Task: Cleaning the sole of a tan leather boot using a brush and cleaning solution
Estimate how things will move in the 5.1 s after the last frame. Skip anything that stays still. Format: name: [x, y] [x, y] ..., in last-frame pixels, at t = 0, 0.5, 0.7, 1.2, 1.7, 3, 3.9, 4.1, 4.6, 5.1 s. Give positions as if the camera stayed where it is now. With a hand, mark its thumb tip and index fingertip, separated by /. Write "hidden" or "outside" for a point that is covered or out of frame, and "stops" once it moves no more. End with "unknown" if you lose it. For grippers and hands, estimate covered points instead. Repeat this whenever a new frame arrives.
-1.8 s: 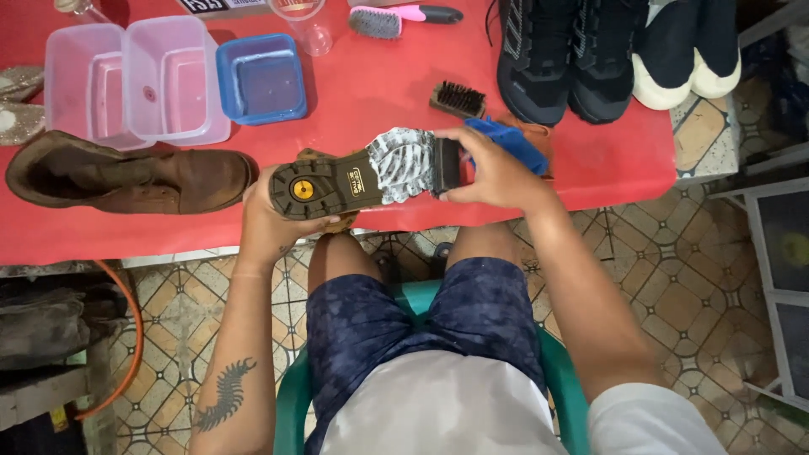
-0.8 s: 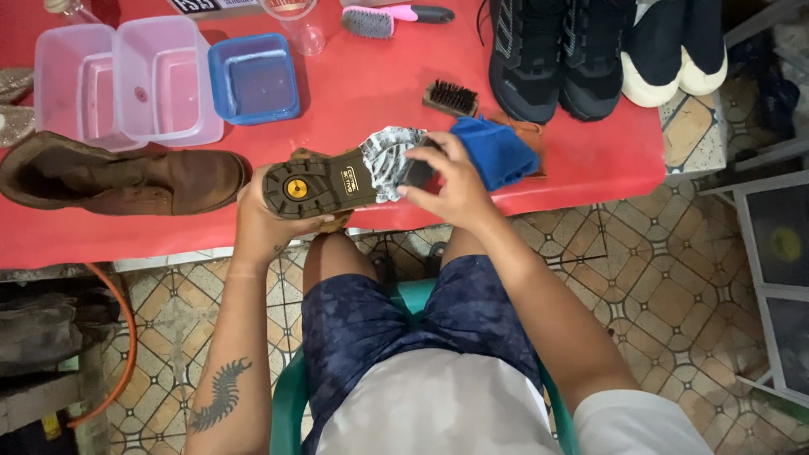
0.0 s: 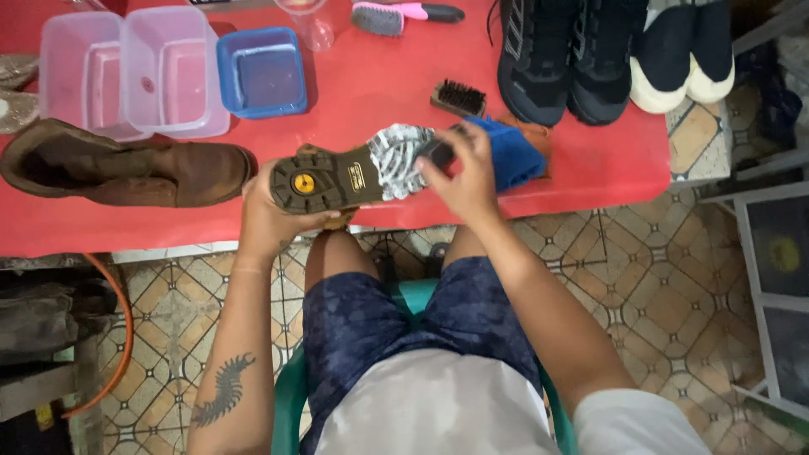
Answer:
black scrubbing brush: [439, 153] [450, 174] [435, 179] [452, 171] [426, 177] [406, 147] [382, 126] [390, 133] [431, 144] [407, 177]
right hand: [420, 171]/[436, 140] [427, 192]/[441, 161] [417, 199]/[434, 167] [421, 190]/[441, 164] [410, 197]/[422, 163] [390, 181]/[391, 140] [367, 158]/[369, 117] [378, 158]/[380, 116] [408, 176]/[415, 143] [396, 204]/[400, 162]

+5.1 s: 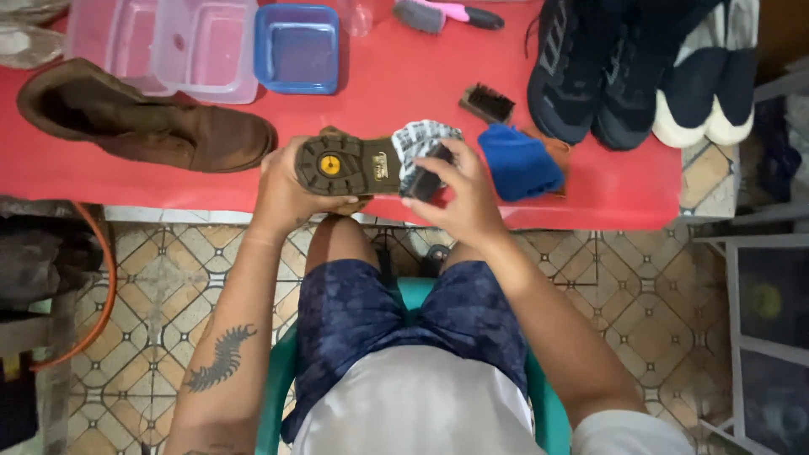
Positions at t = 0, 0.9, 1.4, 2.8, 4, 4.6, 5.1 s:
black scrubbing brush: [429, 174] [440, 177] [482, 159] [427, 145] [455, 126] [455, 127] [464, 134]
right hand: [413, 200]/[424, 159] [423, 197]/[437, 161] [454, 180]/[470, 151] [408, 149]/[424, 127] [423, 140]/[444, 118] [424, 137]/[443, 116] [438, 144]/[457, 124]

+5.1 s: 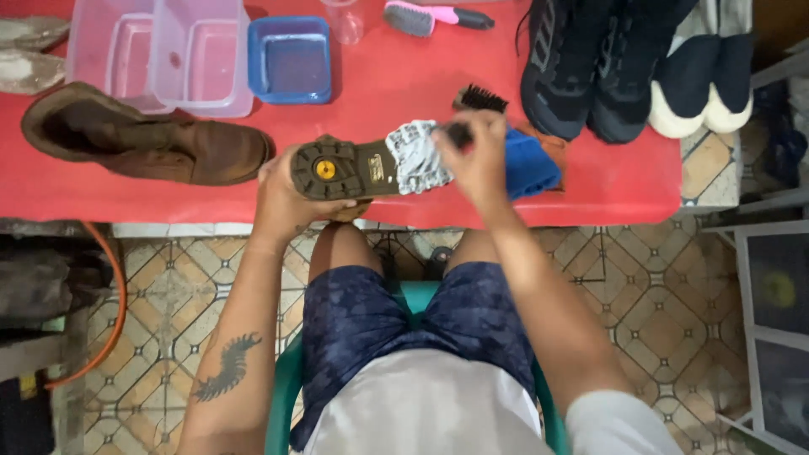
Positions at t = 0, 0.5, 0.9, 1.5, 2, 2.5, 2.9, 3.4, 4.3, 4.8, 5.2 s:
black scrubbing brush: [459, 134] [432, 181] [443, 191] [434, 180] [434, 176] [470, 139] [450, 137] [419, 159] [481, 153] [593, 159] [618, 172]
right hand: [433, 145]/[451, 124] [410, 195]/[428, 170] [420, 199]/[440, 176] [405, 190]/[427, 167] [411, 193]/[427, 164] [439, 158]/[459, 134] [418, 157]/[434, 126] [398, 182]/[407, 146] [459, 178]/[469, 151] [634, 155]/[598, 160] [658, 168]/[641, 168]

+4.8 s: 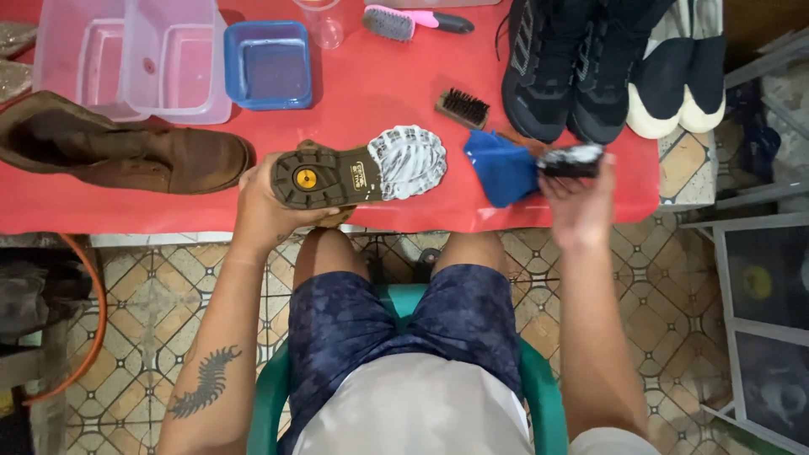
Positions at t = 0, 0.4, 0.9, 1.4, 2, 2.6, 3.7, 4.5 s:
tan leather boot with yellow heel logo: [358, 171] [359, 171] [357, 173] [357, 172] [357, 173] [356, 175] [337, 178] [353, 173]
black scrubbing brush: [570, 163] [593, 173] stops
orange cloth: [531, 147] [531, 147] [531, 147] [553, 155] [563, 137] [462, 107] [383, 165] [407, 175]
right hand: [612, 156]/[578, 161] [636, 167]/[620, 168] [551, 185]/[558, 179] [583, 152]/[581, 152] [595, 76]/[599, 65] [463, 12]/[499, 68] [368, 205]/[371, 179] [398, 176]/[426, 136]

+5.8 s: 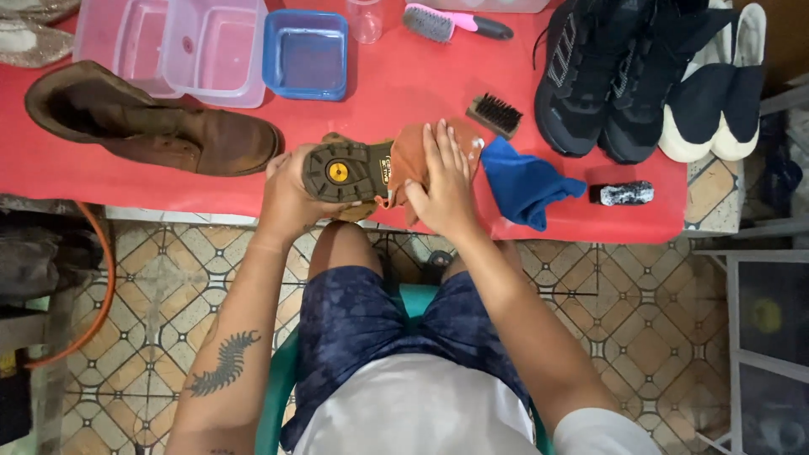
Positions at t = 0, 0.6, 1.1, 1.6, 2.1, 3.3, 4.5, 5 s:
right hand: [409, 184]/[426, 127] [402, 150]/[407, 131] [401, 144]/[410, 120] [412, 181]/[418, 125] [397, 134]/[413, 126] [409, 192]/[418, 125] [416, 161]/[412, 133] [426, 152]/[416, 135]

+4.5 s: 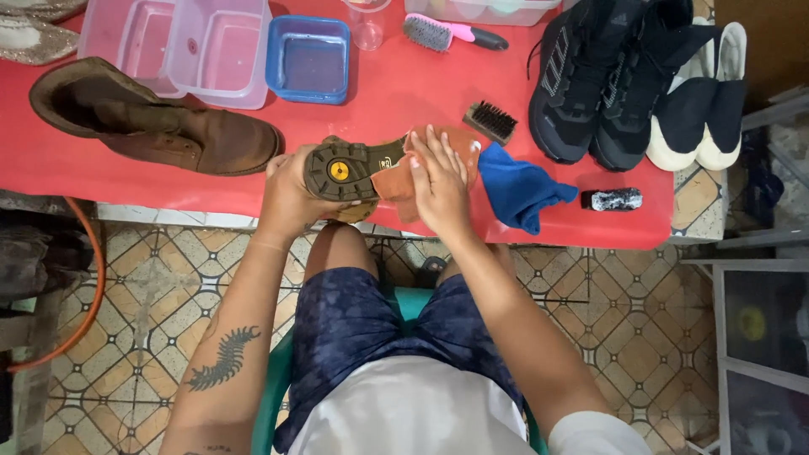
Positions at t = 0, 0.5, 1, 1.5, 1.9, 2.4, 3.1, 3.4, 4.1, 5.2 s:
orange cloth: [422, 173] [422, 172] [415, 168] [423, 164] [444, 168] [434, 169] stops
right hand: [413, 164]/[411, 138] [424, 156]/[414, 140] [407, 137]/[401, 126] [420, 133]/[420, 121] [438, 152]/[454, 140] [418, 152]/[452, 131] [427, 142]/[451, 133] [407, 150]/[453, 131] [418, 165]/[453, 132] [419, 169]/[452, 137]

